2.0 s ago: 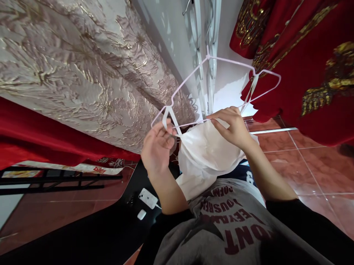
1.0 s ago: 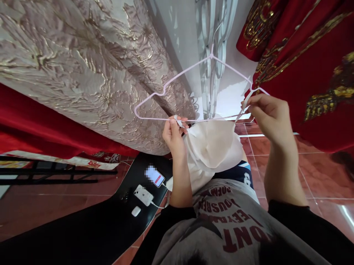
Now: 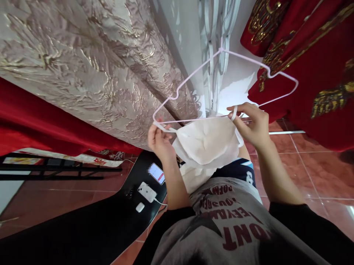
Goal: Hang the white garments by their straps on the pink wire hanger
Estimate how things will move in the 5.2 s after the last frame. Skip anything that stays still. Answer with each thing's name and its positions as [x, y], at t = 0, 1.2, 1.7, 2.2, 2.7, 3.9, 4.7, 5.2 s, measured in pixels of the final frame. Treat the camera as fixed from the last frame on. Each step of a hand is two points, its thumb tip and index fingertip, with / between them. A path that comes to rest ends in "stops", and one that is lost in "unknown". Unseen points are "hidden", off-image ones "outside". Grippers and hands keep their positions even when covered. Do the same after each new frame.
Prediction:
pink wire hanger: [224, 85] [222, 88] [221, 87] [222, 87] [225, 85] [212, 87] [212, 88] [219, 85]
white strappy garment: [206, 149] [214, 146] [217, 146] [216, 148] [211, 148] [211, 146] [213, 146] [224, 145]
left hand: [162, 125]/[162, 121] [172, 115]/[173, 119] [169, 116]/[171, 119] [173, 116]/[175, 121] [181, 122]/[189, 127] [164, 118]/[173, 121] [163, 118]/[171, 122] [166, 118]/[174, 122]
right hand: [227, 116]/[226, 114] [255, 114]/[262, 100] [263, 94]/[272, 90] [274, 66]/[269, 76] [219, 119]/[215, 118] [251, 106]/[252, 94] [264, 86]/[257, 76] [309, 107]/[297, 95]

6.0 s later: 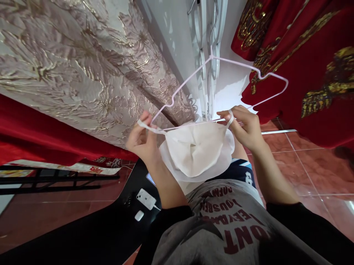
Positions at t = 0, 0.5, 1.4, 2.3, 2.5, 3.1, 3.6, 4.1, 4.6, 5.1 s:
pink wire hanger: [216, 90] [218, 90] [215, 91] [212, 91] [211, 90] [204, 92] [205, 90] [209, 92] [214, 90] [218, 90]
white strappy garment: [196, 152] [207, 150] [209, 149] [205, 149] [195, 149] [211, 148] [220, 143] [208, 150] [195, 150] [207, 151]
left hand: [153, 124]/[151, 121] [165, 107]/[160, 106] [160, 120]/[169, 125] [142, 116]/[138, 102] [135, 122]/[135, 113] [172, 118]/[179, 125] [171, 119]/[177, 126] [173, 124]/[178, 123] [139, 123]/[135, 115] [151, 107]/[159, 111]
right hand: [224, 116]/[214, 119] [224, 119]/[214, 118] [261, 90]/[261, 88] [216, 121]/[210, 122] [216, 124]/[209, 122] [243, 109]/[240, 105] [300, 75]/[314, 63] [218, 119]/[213, 121] [224, 118]/[219, 113] [225, 119]/[221, 117]

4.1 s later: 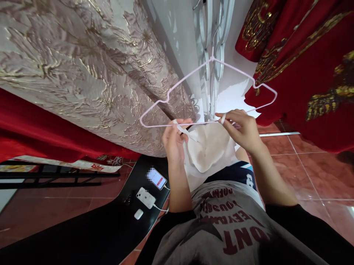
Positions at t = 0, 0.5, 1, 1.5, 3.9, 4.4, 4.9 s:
pink wire hanger: [211, 92] [216, 90] [220, 90] [213, 92] [221, 85] stops
white strappy garment: [209, 151] [197, 151] [209, 152] [218, 146] [210, 173] [209, 150] [223, 157]
left hand: [174, 123]/[180, 123] [140, 122]/[136, 114] [153, 106]/[160, 110] [155, 121]/[167, 127] unknown
right hand: [220, 119]/[215, 122] [226, 119]/[222, 113] [227, 120]/[223, 118] [291, 99]/[288, 96] [222, 138]/[217, 135] [226, 168]/[224, 157] [239, 153]/[236, 152]

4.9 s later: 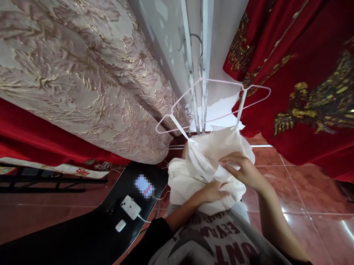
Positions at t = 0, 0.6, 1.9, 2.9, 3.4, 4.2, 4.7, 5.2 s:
pink wire hanger: [208, 103] [207, 99] [208, 107] [192, 109] [192, 109] [197, 107] [201, 107] [200, 108]
white strappy garment: [209, 168] [203, 163] [194, 160] [193, 159] [194, 159] [192, 162] [188, 161] [192, 161]
left hand: [232, 195]/[233, 185] [184, 130]/[184, 127] [140, 130]/[138, 122] [143, 122]/[146, 131] [141, 122]/[144, 130] [149, 127]/[154, 133] [144, 130]/[139, 125] [152, 118]/[153, 124]
right hand: [221, 164]/[219, 163] [195, 134]/[191, 121] [198, 134]/[192, 129] [235, 103]/[231, 114] unknown

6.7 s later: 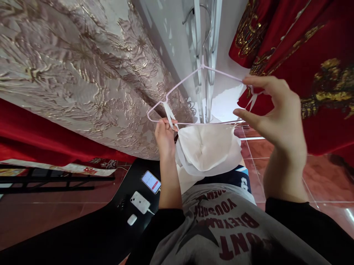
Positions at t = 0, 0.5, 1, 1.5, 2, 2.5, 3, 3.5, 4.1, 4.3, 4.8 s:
white strappy garment: [207, 153] [204, 154] [195, 153] [205, 151] [212, 147] [214, 153] [198, 154] [204, 155] [212, 151] [212, 151] [205, 150]
left hand: [161, 116]/[167, 124] [171, 129]/[178, 129] [163, 127]/[154, 117] [165, 124]/[172, 126] [166, 123]/[172, 126] [171, 122]/[177, 124] [146, 133]/[143, 131] [164, 110]/[166, 115] [158, 120]/[163, 126] [159, 119]/[164, 126] [167, 123]/[173, 124]
right hand: [236, 109]/[244, 85] [211, 124]/[207, 118] [208, 133]/[203, 133] [237, 112]/[233, 108] [299, 101]/[307, 90] [291, 119]/[282, 110] [224, 121]/[214, 122] [223, 124]/[215, 124] [272, 105]/[275, 100] [257, 99]/[262, 97] [212, 127]/[208, 123]

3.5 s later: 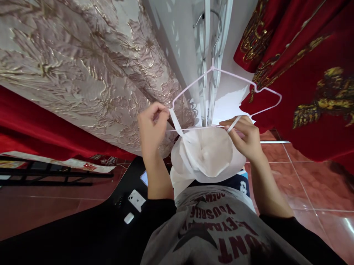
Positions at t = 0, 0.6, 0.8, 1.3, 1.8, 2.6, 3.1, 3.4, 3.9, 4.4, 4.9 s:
pink wire hanger: [216, 99] [210, 99] [211, 99] [213, 98] [214, 99] [205, 99] [208, 101] [212, 99] [217, 99] [218, 98] [214, 99]
white strappy garment: [206, 156] [213, 153] [214, 153] [206, 152] [201, 151] [208, 150] [215, 149] [204, 154] [193, 154] [200, 155] [216, 150]
left hand: [167, 110]/[169, 115] [162, 120]/[166, 126] [163, 119]/[167, 126] [170, 123]/[176, 125] [138, 123]/[138, 114] [170, 123]/[174, 128] [171, 123]/[172, 127] [180, 127]/[182, 128] [157, 119]/[155, 115] [164, 115]/[165, 118] [157, 122]/[165, 126]
right hand: [226, 127]/[217, 127] [275, 110]/[278, 105] [260, 104]/[265, 102] [215, 129]/[210, 125] [219, 130]/[213, 128] [239, 112]/[236, 107] [272, 112]/[287, 102] [215, 130]/[211, 130] [219, 129]/[213, 131] [217, 130]/[210, 129] [275, 106]/[277, 98]

